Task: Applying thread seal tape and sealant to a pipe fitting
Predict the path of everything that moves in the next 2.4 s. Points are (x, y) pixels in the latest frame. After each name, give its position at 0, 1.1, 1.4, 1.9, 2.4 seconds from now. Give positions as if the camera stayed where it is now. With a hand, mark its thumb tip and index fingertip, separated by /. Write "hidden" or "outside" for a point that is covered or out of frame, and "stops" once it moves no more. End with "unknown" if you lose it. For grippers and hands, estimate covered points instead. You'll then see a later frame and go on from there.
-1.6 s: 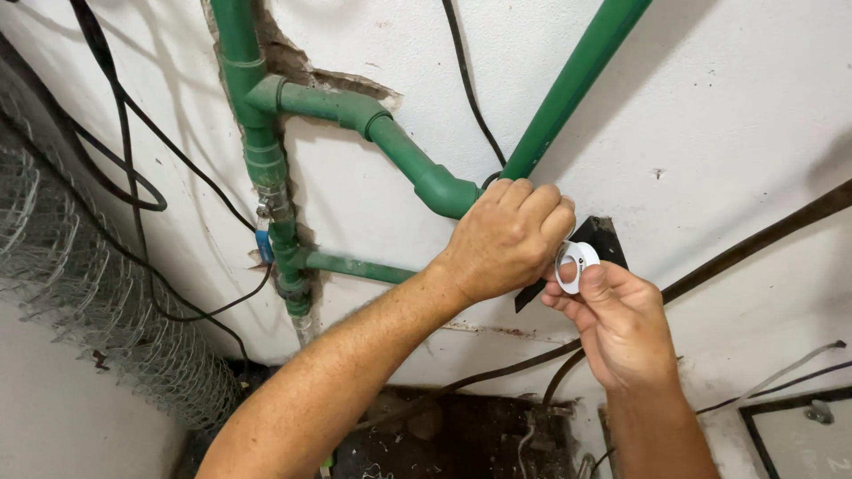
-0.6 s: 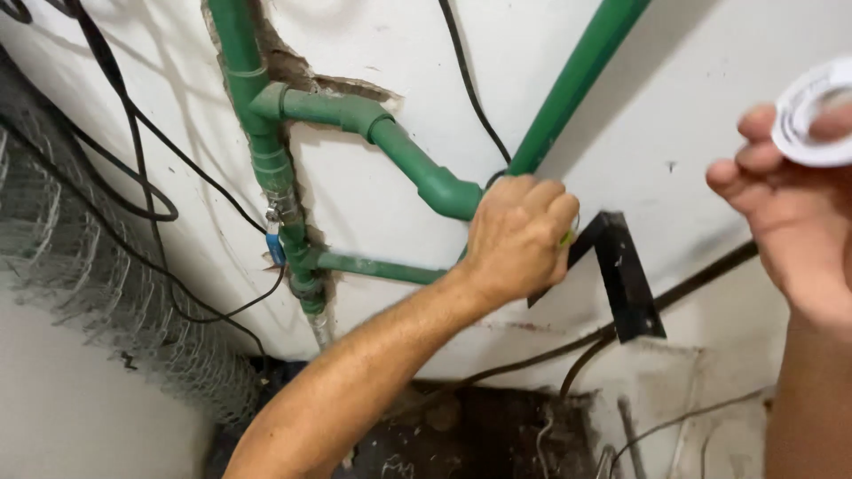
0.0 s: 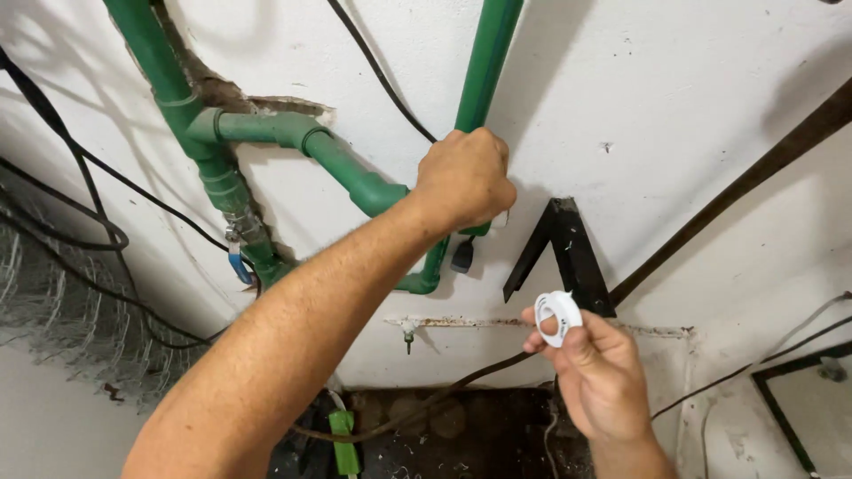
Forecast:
white thread seal tape spool: (558, 318) (451, 388) (454, 387) (455, 380) (462, 388)
lime green tape cover ring: hidden (413, 381) (419, 383) (424, 387) (433, 402)
left hand: (482, 189)/(491, 190) (454, 399)/(450, 364) (455, 394)/(455, 367) (455, 384)/(455, 361) (466, 399)/(458, 369)
right hand: (573, 333)/(544, 324) (441, 453)/(453, 343) (509, 256)/(529, 214) (513, 216)/(523, 203) (512, 194)/(521, 231)

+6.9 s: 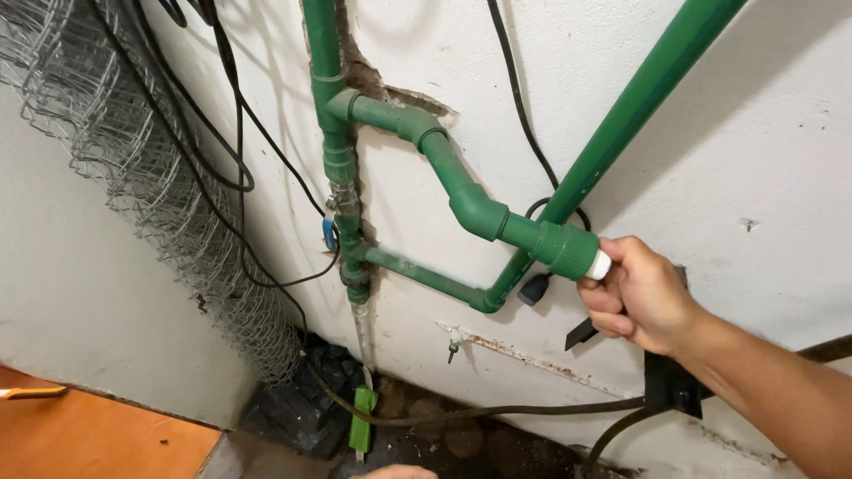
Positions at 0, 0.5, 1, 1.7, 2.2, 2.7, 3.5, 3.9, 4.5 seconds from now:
right hand: (607, 238)/(593, 279) (609, 284)/(617, 239) (604, 254)/(587, 272) outside outside unknown

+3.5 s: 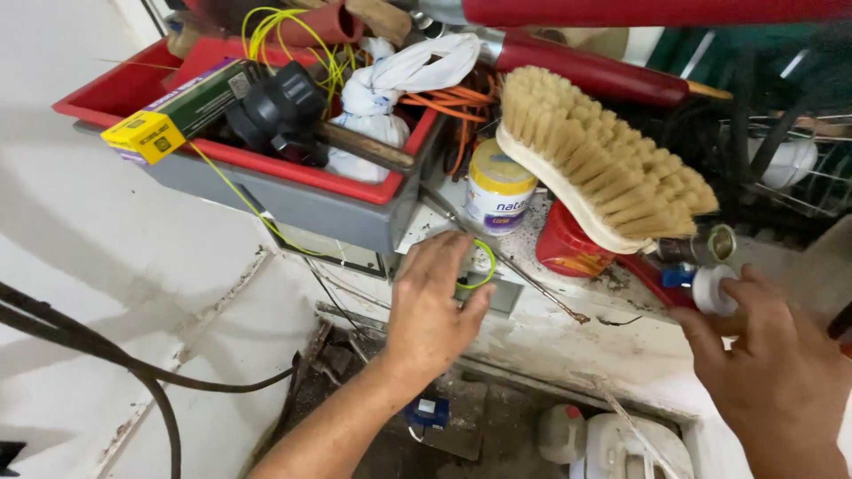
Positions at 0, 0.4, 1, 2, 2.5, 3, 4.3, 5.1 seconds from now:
white thread seal tape spool: (715, 289) (718, 287) (646, 391) (489, 315) (447, 238) (404, 270) hidden hidden
lime green tape cover ring: (473, 263) (504, 288) (562, 386) (474, 325) (439, 257) hidden hidden hidden
yellow, green and purple sealant box: (180, 113) (180, 113) (180, 113) (180, 113) (180, 113) (180, 113) outside outside
left hand: (491, 286)/(471, 238) (523, 313)/(495, 258) (540, 394)/(561, 345) (468, 318)/(483, 309) (435, 251)/(446, 267) (438, 268)/(433, 291) outside outside
right hand: (681, 313)/(733, 283) (706, 303)/(726, 296) (643, 419)/(643, 436) (484, 357)/(500, 344) (452, 264)/(452, 254) (357, 289)/(369, 277) outside outside

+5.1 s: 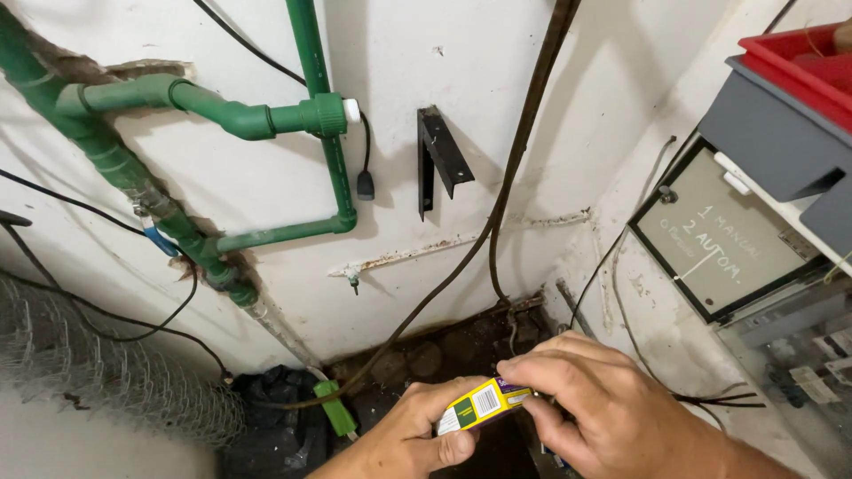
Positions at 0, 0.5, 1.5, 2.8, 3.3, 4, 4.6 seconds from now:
yellow, green and purple sealant box: (479, 404) (482, 422) (482, 415) (491, 455) (483, 414) (492, 378) (608, 390)
left hand: (468, 439)/(505, 400) (469, 454)/(504, 421) (477, 439)/(483, 444) (466, 468)/outside (478, 430)/(479, 425) (480, 385)/(460, 377) (605, 404)/(603, 401)
right hand: (524, 393)/(508, 366) (524, 407)/(511, 373) (538, 388)/(511, 378) (541, 438)/(532, 448) (525, 404)/(508, 387) (484, 391)/(480, 373) (660, 417)/(646, 393)

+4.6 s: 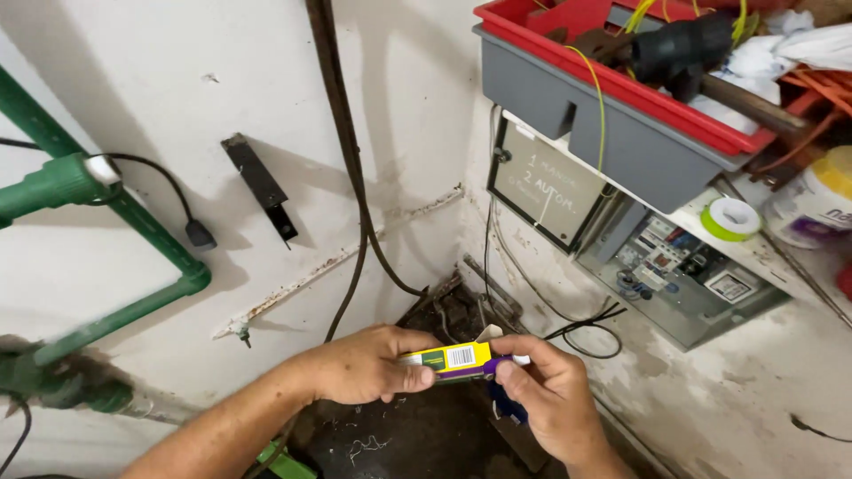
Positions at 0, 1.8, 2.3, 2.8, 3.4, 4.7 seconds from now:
yellow, green and purple sealant box: (446, 362) outside outside outside hidden hidden
purple and green sealant tube: (498, 363) hidden hidden hidden (511, 373) (328, 433)
small white tube cap: (520, 359) hidden hidden hidden (488, 417) (266, 475)
left hand: (436, 379)/(450, 373) outside outside outside (493, 432)/(474, 402) (248, 474)/outside

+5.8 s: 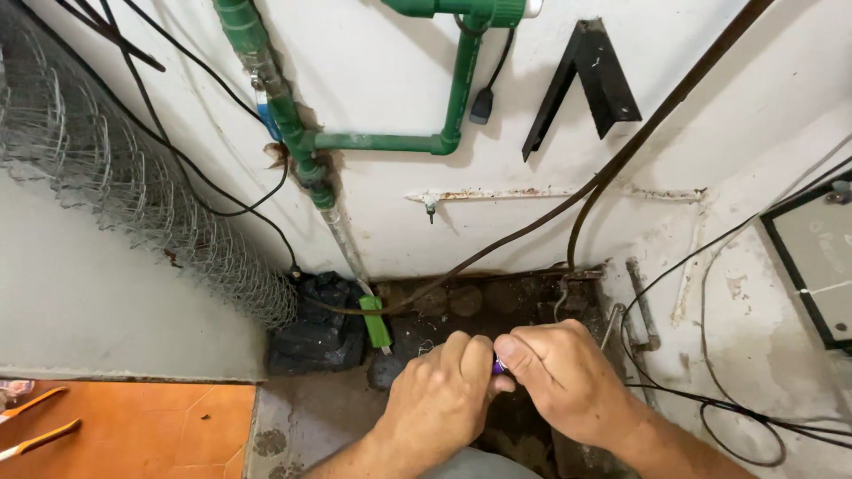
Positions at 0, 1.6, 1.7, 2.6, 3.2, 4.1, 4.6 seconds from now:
purple and green sealant tube: (501, 365) hidden (563, 401) (517, 424) (512, 428) (514, 417) (517, 413)
small white tube cap: hidden hidden hidden (549, 400) (543, 396) (544, 384) (545, 379)

